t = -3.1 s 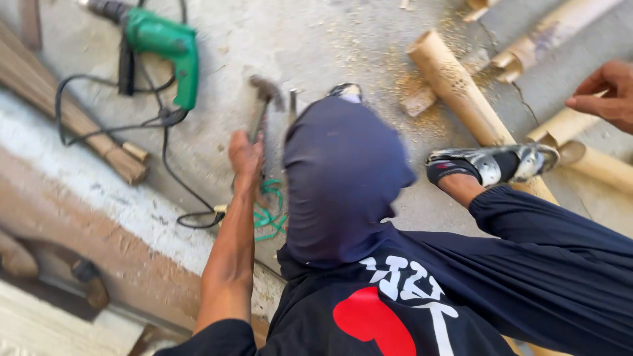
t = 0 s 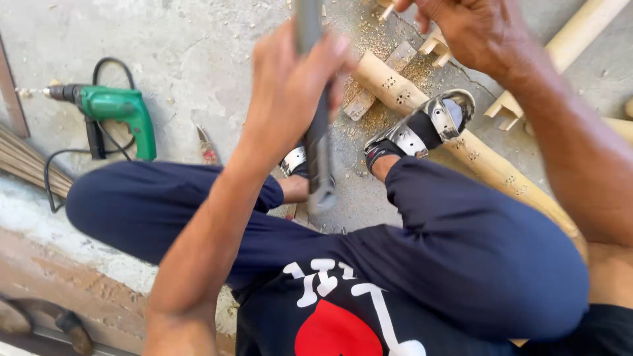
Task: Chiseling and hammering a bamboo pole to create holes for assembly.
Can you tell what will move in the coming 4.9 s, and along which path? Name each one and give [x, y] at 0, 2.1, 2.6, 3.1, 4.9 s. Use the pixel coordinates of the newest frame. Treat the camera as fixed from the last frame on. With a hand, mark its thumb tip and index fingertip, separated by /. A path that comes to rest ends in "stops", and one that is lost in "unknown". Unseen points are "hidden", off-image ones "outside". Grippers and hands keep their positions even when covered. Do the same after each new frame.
claw hammer: [313, 84] [271, 106] [270, 108] [273, 92] [267, 103]
left hand: [337, 40]/[338, 55] [288, 97]/[284, 109] [287, 99]/[282, 111] [290, 81]/[281, 101] [265, 89]/[278, 120]

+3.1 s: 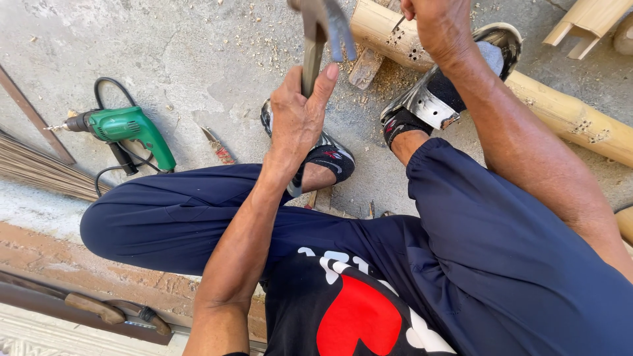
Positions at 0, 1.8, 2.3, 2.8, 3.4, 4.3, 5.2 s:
claw hammer: [309, 84] [301, 101] [298, 100] [329, 83] [345, 82] [302, 111] [317, 103]
wooden-handled chisel: [403, 19] [399, 17] hidden hidden hidden [435, 24] [439, 26]
left hand: [330, 74]/[319, 93] [297, 87]/[314, 118] [293, 89]/[308, 118] [342, 94]/[328, 103] [364, 102]/[341, 108] [300, 111]/[314, 132] [326, 108]/[319, 130]

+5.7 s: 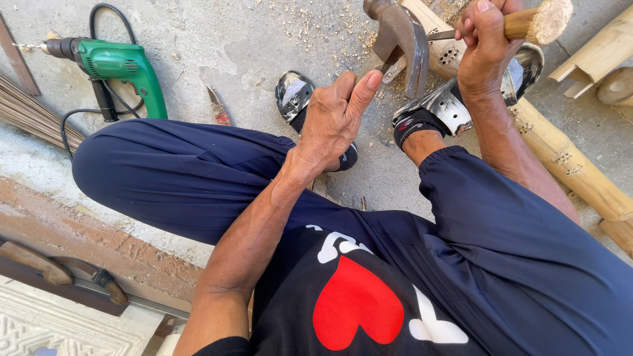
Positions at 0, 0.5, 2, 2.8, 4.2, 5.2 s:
claw hammer: [365, 75] [415, 77] [350, 65] [455, 66] [341, 74] [376, 47]
wooden-handled chisel: [487, 28] [435, 24] [507, 13] [455, 26] [532, 7] [500, 22]
left hand: [374, 80]/[354, 106] [427, 88]/[386, 87] [354, 64]/[340, 93] [476, 84]/[427, 81] [344, 58]/[343, 97] [385, 48]/[369, 78]
right hand: [486, 4]/[484, 22] [440, 9]/[436, 19] outside [469, 0]/[470, 16] outside outside/[504, 15]

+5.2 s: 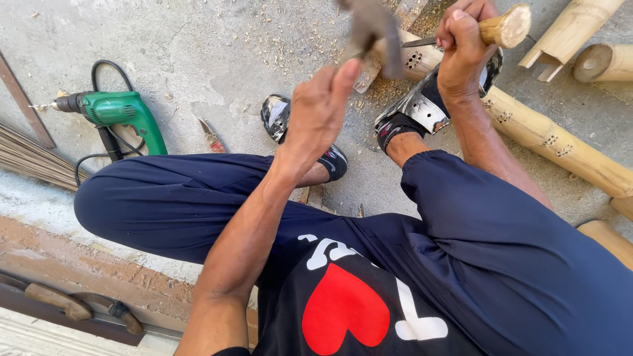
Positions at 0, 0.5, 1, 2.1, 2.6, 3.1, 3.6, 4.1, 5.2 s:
claw hammer: [344, 71] [488, 55] [452, 52] [410, 66] [331, 91] [334, 88] [330, 88] [334, 88] [497, 30]
wooden-handled chisel: [460, 36] hidden hidden hidden outside [464, 24] [507, 8] [486, 22] hidden
left hand: [351, 72]/[343, 98] [526, 74]/[474, 46] [496, 62]/[449, 43] [451, 77]/[400, 68] [342, 78]/[335, 111] [340, 70]/[337, 107] [335, 68]/[334, 105] [340, 72]/[337, 107] [560, 53]/[491, 36]
right hand: [460, 16]/[463, 29] [454, 23]/[451, 38] [472, 45]/[452, 40] [441, 32]/[432, 40] outside outside/[458, 8] outside outside/[491, 13] [473, 27]/[453, 36]

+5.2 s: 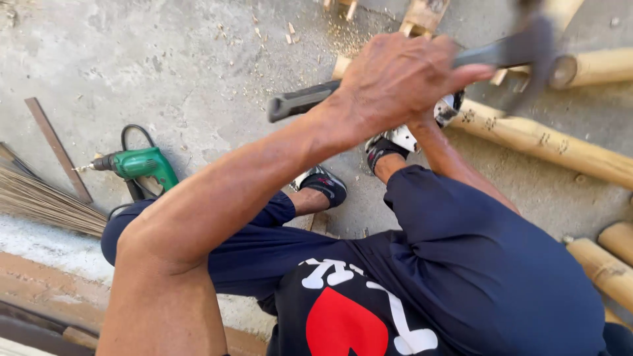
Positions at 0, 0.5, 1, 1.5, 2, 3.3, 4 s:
claw hammer: [425, 69] [354, 90] [317, 115] [315, 115] [394, 79] [387, 61] [418, 59]
wooden-handled chisel: hidden hidden [437, 54] [428, 58] [421, 54] [433, 46] [440, 46]
left hand: [481, 81]/[424, 74] [371, 94]/[356, 102] [321, 105]/[317, 134] [320, 109]/[315, 136] [417, 88]/[392, 72] [429, 61]/[401, 45] [464, 83]/[418, 65]
right hand: [428, 60]/[415, 70] [366, 65]/[371, 69] [436, 26]/[440, 41] [429, 35]/[430, 49] [409, 34]/[412, 50] [401, 53]/[407, 60] [426, 66]/[411, 66]

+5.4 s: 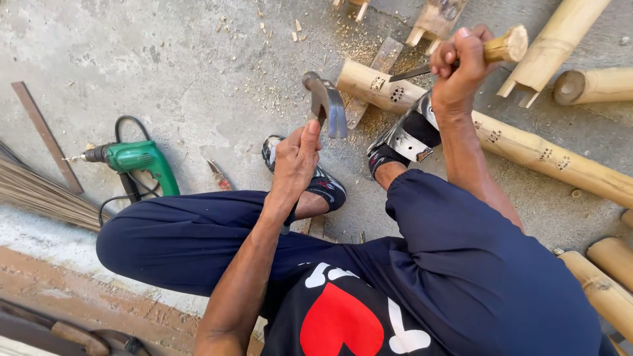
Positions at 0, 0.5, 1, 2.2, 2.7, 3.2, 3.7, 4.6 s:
claw hammer: [311, 136] [323, 125] [376, 84] [353, 108] [330, 136] [325, 146] [355, 94] [346, 71]
wooden-handled chisel: [455, 60] [446, 61] [464, 58] [463, 71] [457, 54] [466, 49] [495, 26] [548, 35]
long bamboo pole with drilled holes: [497, 137] [497, 137] [497, 137] [497, 137] [497, 137] [497, 137] [522, 153] [503, 132]
left hand: [312, 126]/[319, 150] [330, 115]/[327, 142] [399, 78]/[365, 105] [371, 116]/[345, 134] [335, 124]/[338, 150] [343, 124]/[339, 144] [386, 98]/[355, 90] [364, 70]/[349, 79]
right hand: [465, 34]/[466, 50] [452, 37]/[454, 56] [452, 40]/[448, 53] [476, 51]/[470, 63] [494, 15]/[476, 34] [509, 23]/[484, 42] outside/[510, 13] outside/[579, 32]

